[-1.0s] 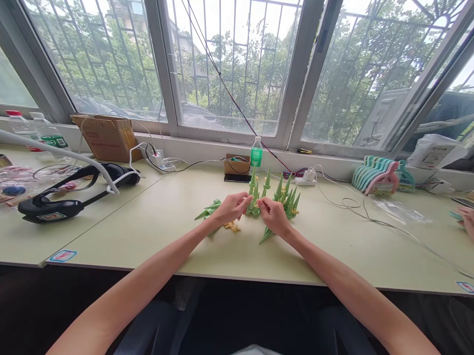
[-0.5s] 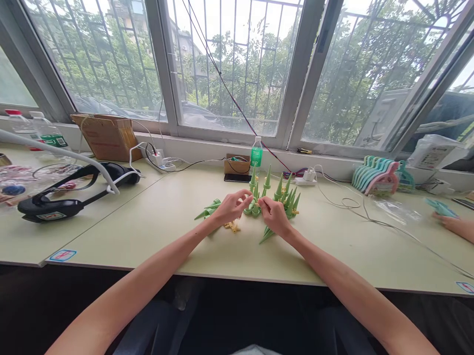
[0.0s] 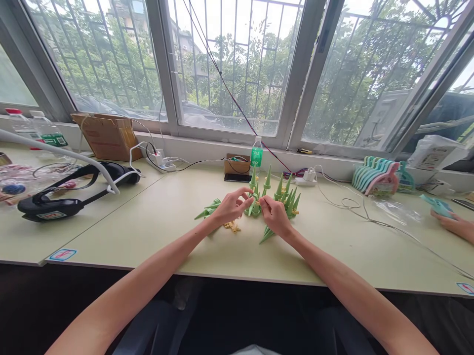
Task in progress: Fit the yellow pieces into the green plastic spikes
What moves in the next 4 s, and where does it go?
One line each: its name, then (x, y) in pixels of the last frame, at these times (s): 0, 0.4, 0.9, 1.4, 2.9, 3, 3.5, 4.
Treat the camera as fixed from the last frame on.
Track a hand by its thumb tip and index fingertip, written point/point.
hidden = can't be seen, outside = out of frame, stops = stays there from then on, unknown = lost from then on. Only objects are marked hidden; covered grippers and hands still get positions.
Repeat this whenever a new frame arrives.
left hand: (254, 200)/(254, 195) (256, 203)/(256, 192) (257, 208)/(256, 197) (256, 210)/(253, 204) (257, 209)/(254, 206) (257, 206)/(255, 203) (251, 193)/(245, 216) (251, 192)/(250, 218)

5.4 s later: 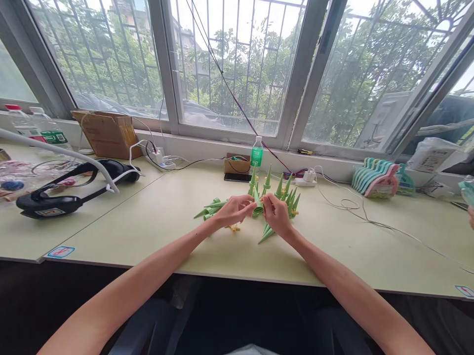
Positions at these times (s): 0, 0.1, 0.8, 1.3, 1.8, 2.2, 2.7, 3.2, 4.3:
left hand: (258, 205)/(255, 207) (258, 206)/(256, 205) (258, 209)/(256, 200) (258, 209)/(255, 202) (257, 208)/(257, 202) (255, 198)/(250, 207) (257, 201)/(252, 220) (259, 205)/(253, 220) (258, 213)/(254, 214)

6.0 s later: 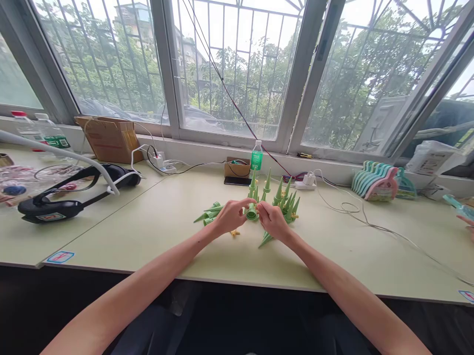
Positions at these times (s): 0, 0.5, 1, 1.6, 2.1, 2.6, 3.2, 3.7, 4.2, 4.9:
left hand: (243, 214)/(256, 205) (248, 208)/(255, 196) (254, 205)/(252, 194) (255, 207)/(255, 193) (255, 208)/(258, 200) (254, 202)/(256, 206) (260, 213)/(250, 215) (262, 220)/(251, 221) (260, 223)/(256, 216) (257, 217)/(253, 219)

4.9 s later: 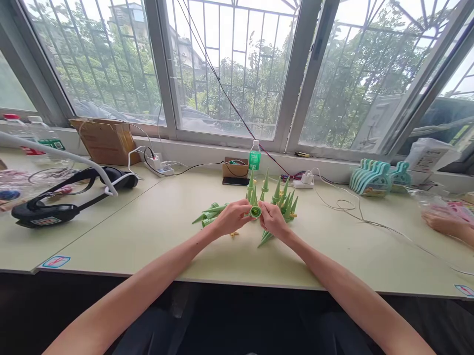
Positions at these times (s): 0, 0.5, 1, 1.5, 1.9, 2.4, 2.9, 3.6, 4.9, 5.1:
left hand: (255, 217)/(251, 219) (249, 216)/(255, 209) (247, 214)/(253, 206) (251, 206)/(254, 204) (255, 209)/(254, 203) (255, 210)/(255, 197) (253, 201)/(251, 197) (252, 201)/(252, 209) (258, 218)/(257, 201) (257, 216)/(258, 201)

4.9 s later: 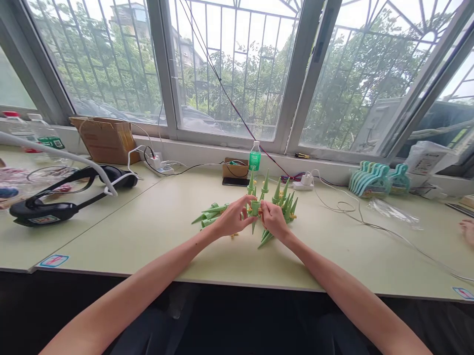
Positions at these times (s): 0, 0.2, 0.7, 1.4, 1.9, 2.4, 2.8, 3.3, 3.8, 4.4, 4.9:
left hand: (257, 218)/(257, 202) (256, 217)/(258, 202) (255, 210)/(253, 196) (247, 193)/(250, 198) (251, 196)/(254, 205) (252, 201)/(254, 201) (253, 207)/(253, 200) (255, 213)/(254, 202) (253, 202)/(251, 193) (252, 198)/(251, 208) (253, 199)/(252, 207)

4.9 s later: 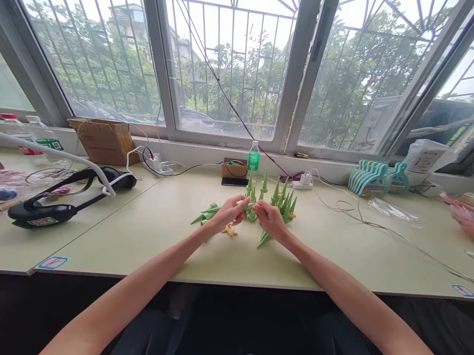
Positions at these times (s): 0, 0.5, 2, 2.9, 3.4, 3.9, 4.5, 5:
left hand: (252, 199)/(250, 207) (252, 204)/(250, 202) (254, 214)/(255, 203) (246, 197)/(247, 207) (247, 197)/(251, 222) (248, 200)/(248, 221) (249, 202)/(248, 217) (253, 207)/(244, 216)

